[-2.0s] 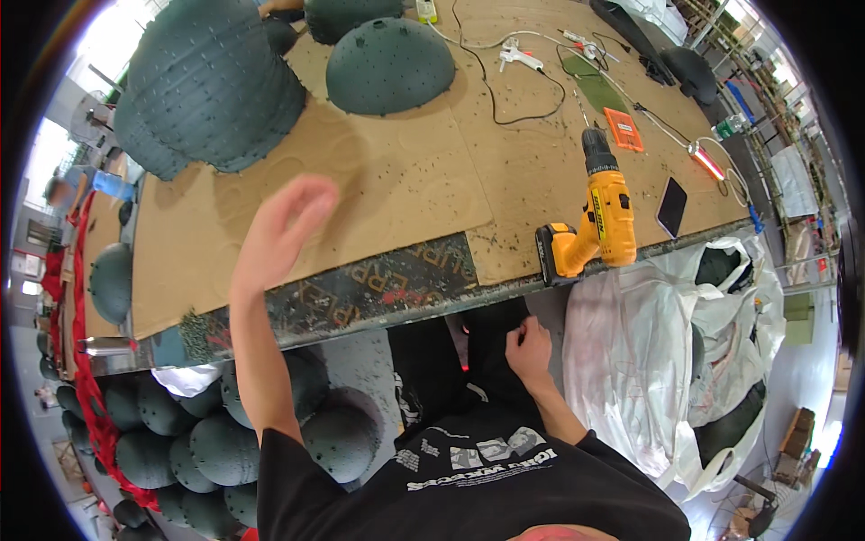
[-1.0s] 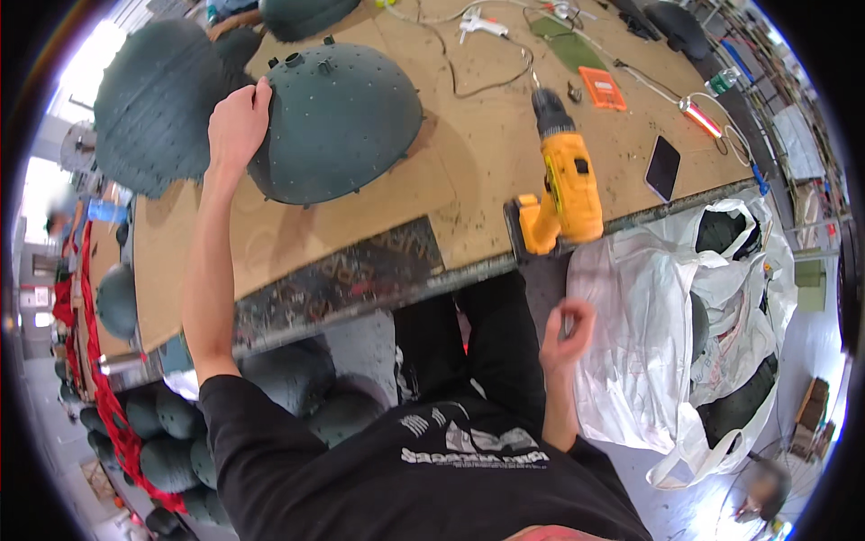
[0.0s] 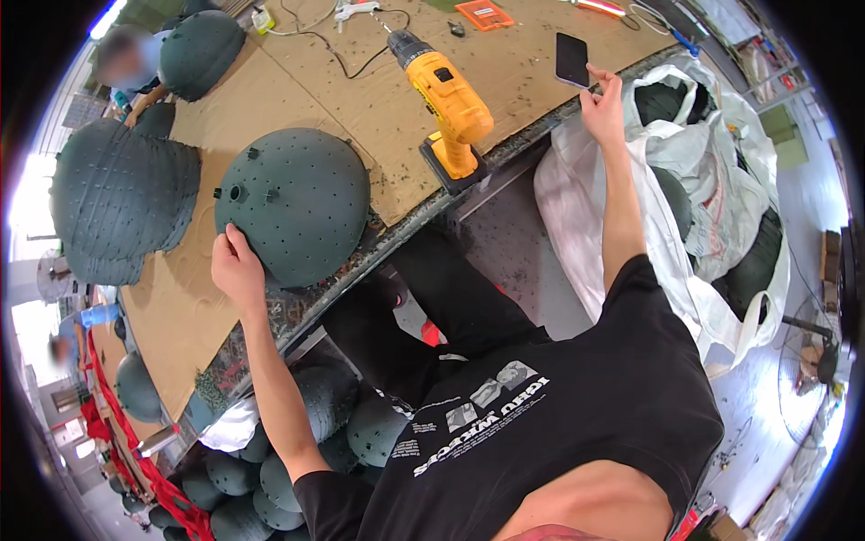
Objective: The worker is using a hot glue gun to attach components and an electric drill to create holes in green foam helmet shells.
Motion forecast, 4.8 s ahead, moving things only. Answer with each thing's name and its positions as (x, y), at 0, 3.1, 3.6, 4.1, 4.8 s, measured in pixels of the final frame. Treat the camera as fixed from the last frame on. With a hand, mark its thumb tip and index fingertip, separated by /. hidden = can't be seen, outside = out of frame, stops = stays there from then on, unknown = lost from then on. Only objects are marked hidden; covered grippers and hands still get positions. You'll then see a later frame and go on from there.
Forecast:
left hand: (232, 226)/(238, 248) (237, 214)/(242, 235) (237, 215)/(242, 234) (231, 211)/(225, 225) (237, 166)/(222, 176)

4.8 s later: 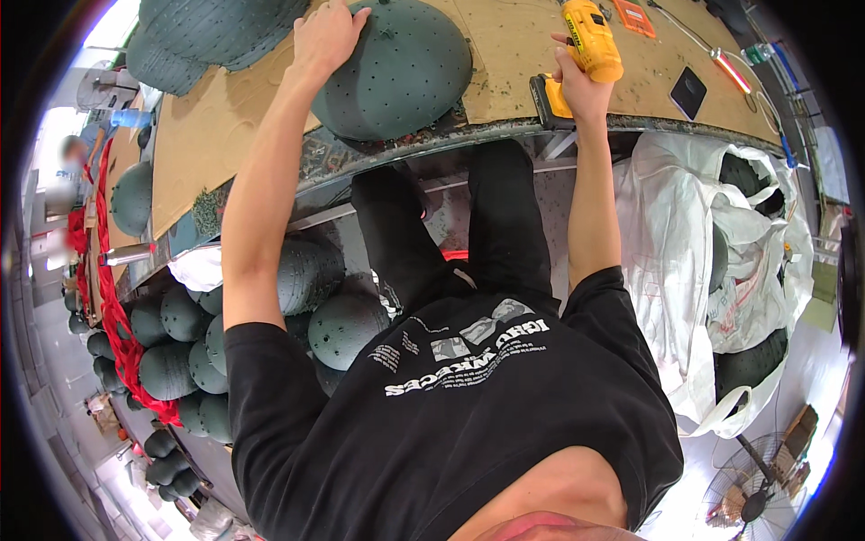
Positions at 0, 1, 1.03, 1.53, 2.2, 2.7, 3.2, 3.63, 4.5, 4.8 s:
green perforated foam helmet shell: (393, 69) (481, 60) (476, 58) (476, 64) (466, 67) (450, 71) (459, 75) (459, 79) (462, 73) (463, 72)
yellow cordless drill: (587, 45) (585, 210) (584, 209) (585, 233) (552, 243) (535, 227) (541, 229) (542, 228) (522, 196) (540, 219)
left hand: (359, 7)/(338, 11) outside outside outside outside outside outside outside stops
right hand: (559, 50)/(562, 37) (551, 216)/(555, 196) (552, 214)/(557, 194) (554, 231)/(561, 211) (525, 251)/(558, 219) (515, 237)/(543, 202) (517, 238)/(546, 201) (521, 233)/(550, 197) (511, 204)/(532, 169) (520, 225)/(550, 188)

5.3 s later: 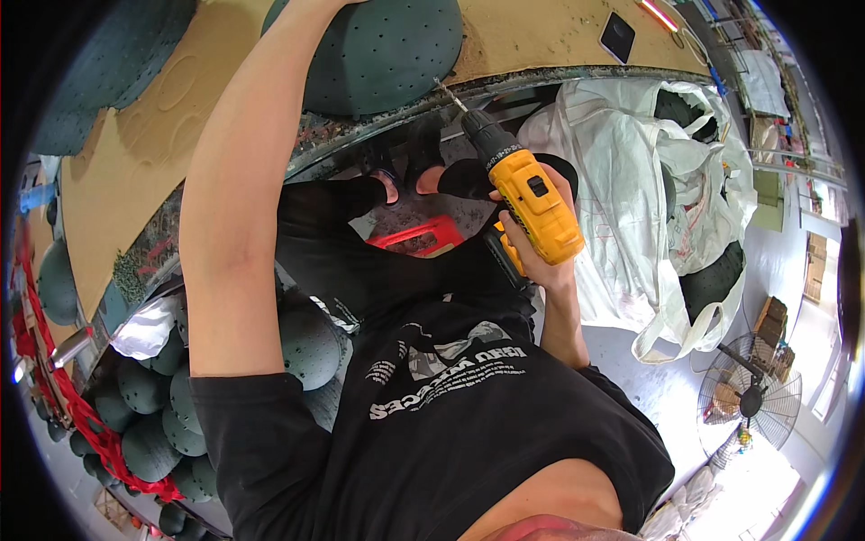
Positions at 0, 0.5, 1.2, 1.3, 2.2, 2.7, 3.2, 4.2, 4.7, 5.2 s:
yellow cordless drill: (532, 202) (529, 194) (523, 157) (523, 155) (480, 85) (462, 68) (568, 202) (552, 196) stops
right hand: (504, 216)/(529, 169) (502, 208)/(526, 160) (497, 174)/(516, 120) (497, 173)/(514, 120) (488, 115)/(474, 40) (480, 100)/(478, 39) (550, 220)/(542, 173) (550, 211)/(534, 170) stops

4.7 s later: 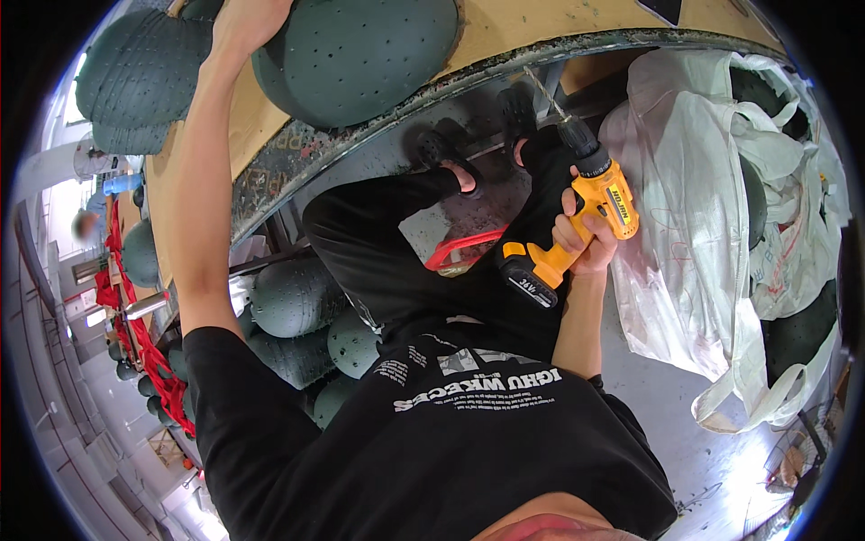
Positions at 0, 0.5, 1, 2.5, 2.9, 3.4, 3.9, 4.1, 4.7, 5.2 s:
green perforated foam helmet shell: (354, 49) (366, 47) (384, 50) (399, 59) (400, 59) (405, 49) (402, 37) stops
yellow cordless drill: (599, 202) (601, 203) (576, 207) (547, 213) (547, 210) (514, 222) (488, 168) (500, 175) (600, 206) (558, 145)
left hand: outside/(263, 9) outside outside outside outside outside outside outside outside outside
right hand: (589, 222)/(577, 169) (592, 221)/(580, 172) (548, 223)/(538, 200) (511, 230)/(526, 187) (509, 225)/(530, 179) (489, 222)/(515, 170) (477, 186)/(489, 126) (480, 194)/(504, 131) (562, 221)/(597, 146) (526, 176)/(538, 88)

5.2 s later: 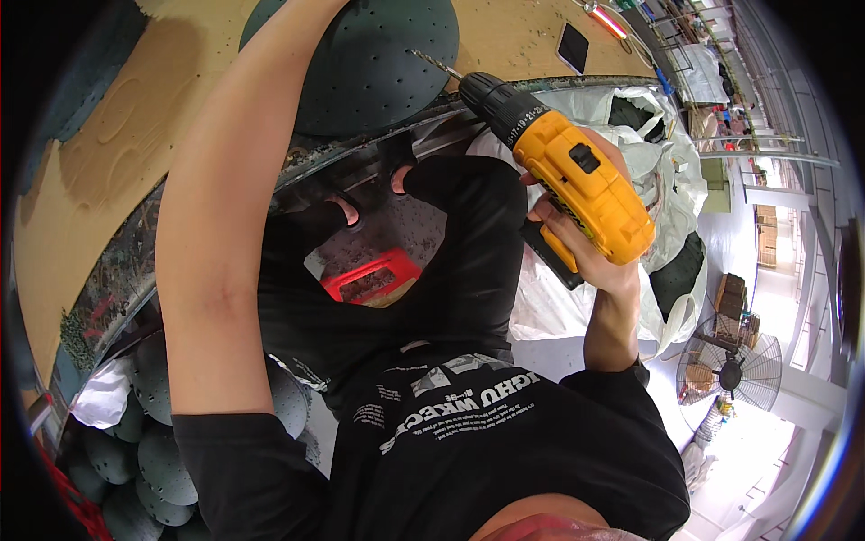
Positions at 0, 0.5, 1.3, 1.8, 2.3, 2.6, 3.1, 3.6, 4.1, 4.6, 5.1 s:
green perforated foam helmet shell: (366, 57) (367, 56) (369, 56) (344, 51) (353, 57) (366, 67) (366, 67) (366, 67) (345, 59) (322, 55) (320, 61)
yellow cordless drill: (577, 183) (572, 166) (574, 123) (444, 97) (586, 196) (547, 255) (509, 275) (513, 270) (513, 229) stops
left hand: outside outside outside outside outside (567, 203)/(572, 168) (525, 247)/(511, 246) (528, 242)/(515, 243) outside outside outside
right hand: (546, 203)/(564, 141) (538, 197)/(551, 125) (568, 159)/(541, 83) (469, 128)/(473, 59) (561, 238)/(568, 185) (508, 269)/(512, 222) (470, 295)/(475, 250) (471, 278)/(481, 262) (507, 245)/(490, 226) stops

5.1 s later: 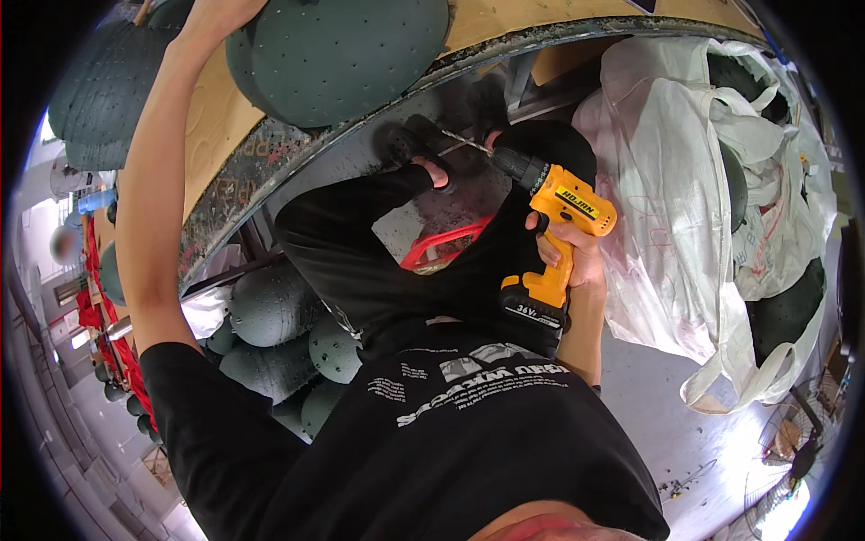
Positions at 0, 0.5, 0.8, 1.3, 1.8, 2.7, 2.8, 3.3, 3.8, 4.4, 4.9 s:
green perforated foam helmet shell: (338, 47) (358, 53) (365, 60) (365, 63) (371, 50) (386, 42) stops
yellow cordless drill: (565, 208) (537, 222) (530, 214) (530, 216) (505, 223) (589, 203) (572, 175) (563, 134) (545, 114) (432, 56) (639, 233)
right hand: (557, 226)/(540, 200) (500, 240)/(504, 205) (492, 230)/(494, 201) (488, 232)/(497, 197) (474, 227)/(497, 183) (537, 230)/(562, 160) (526, 208)/(550, 125) (520, 180)/(532, 89) (523, 165)/(497, 91) (473, 90)/(420, 16) (580, 261)/(595, 183)

